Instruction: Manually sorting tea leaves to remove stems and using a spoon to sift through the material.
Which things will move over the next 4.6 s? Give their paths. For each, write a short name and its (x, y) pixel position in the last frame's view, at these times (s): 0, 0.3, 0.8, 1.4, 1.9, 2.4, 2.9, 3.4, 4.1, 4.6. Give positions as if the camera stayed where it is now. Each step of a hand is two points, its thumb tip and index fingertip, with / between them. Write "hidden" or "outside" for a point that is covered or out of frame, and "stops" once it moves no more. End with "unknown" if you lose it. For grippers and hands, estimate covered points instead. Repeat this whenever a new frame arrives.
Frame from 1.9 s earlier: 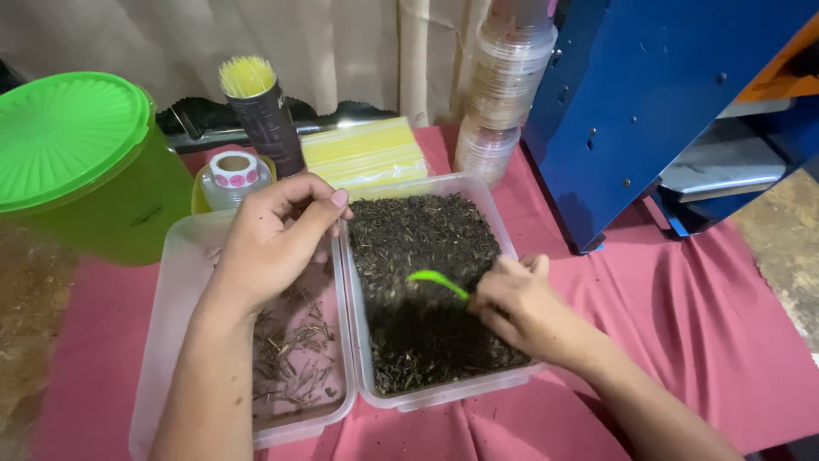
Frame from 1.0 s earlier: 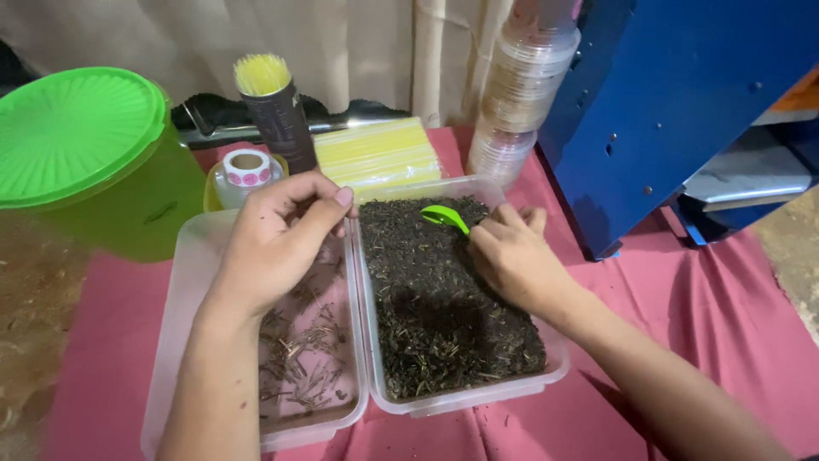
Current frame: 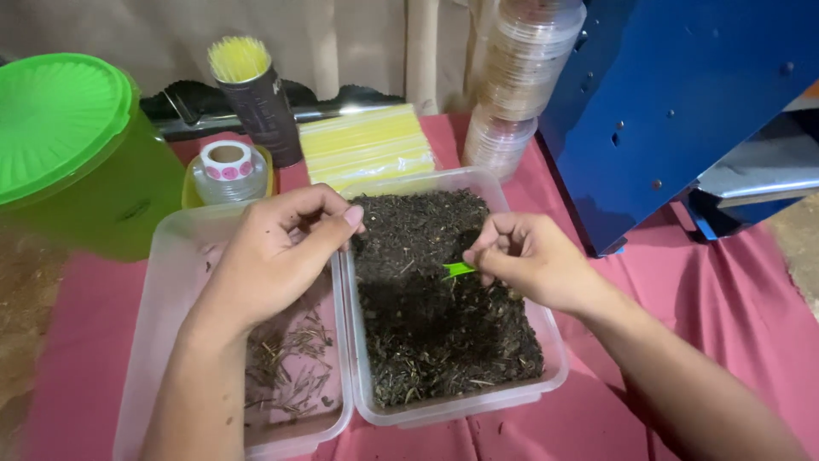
green plastic spoon: (453, 269) (463, 262) (468, 269) (469, 269) (466, 268) (471, 255) (494, 280) (478, 309) (492, 301) (493, 289)
left hand: (359, 214)/(356, 241) (399, 274)/(394, 244) (408, 320)/(416, 254) (404, 310)/(411, 257) (397, 280)/(406, 247) outside/(580, 393) (738, 409)/(674, 319) (764, 392)/(689, 335) (764, 407)/(713, 380) outside
right hand: (467, 257)/(482, 268) (477, 248)/(495, 256) (488, 254)/(502, 258) (492, 254)/(510, 257) (490, 252)/(509, 257) (493, 235)/(511, 243) (525, 252)/(544, 264) (504, 277)/(527, 286) (513, 282)/(535, 288) (516, 266)/(536, 272)

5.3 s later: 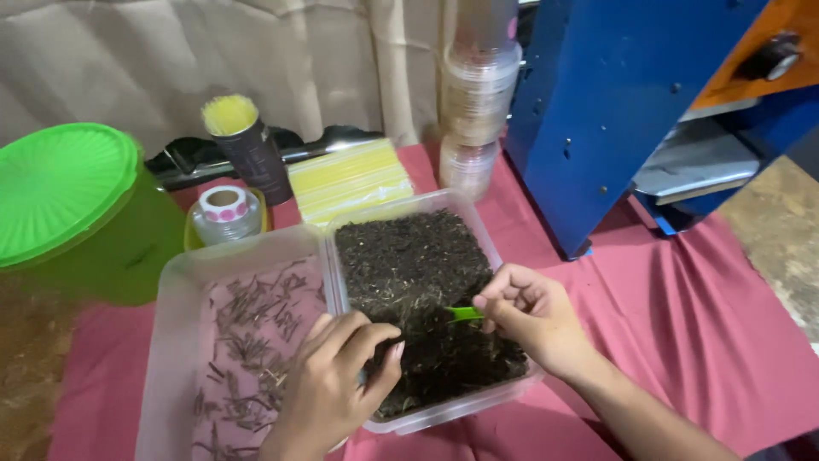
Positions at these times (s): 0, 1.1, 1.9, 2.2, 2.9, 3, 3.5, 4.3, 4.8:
green plastic spoon: (458, 312) (439, 343) (448, 336) (449, 339) (452, 333) (451, 331) (455, 317) (440, 324) (427, 356)
left hand: (401, 346)/(394, 336) (423, 355)/(420, 344) (352, 325)/(374, 332) (395, 331)/(392, 334) (317, 306)/(323, 320) (309, 305)/(316, 318) (294, 301)/(319, 313) (301, 305)/(343, 305) (371, 355)/(429, 332)
right hand: (473, 299)/(487, 308) (456, 330)/(468, 336) (464, 325)/(476, 330) (464, 328)/(477, 332) (466, 323)/(478, 328) (467, 322)/(479, 328) (475, 317)/(482, 317) (481, 306)/(495, 317) (459, 332)/(476, 342)

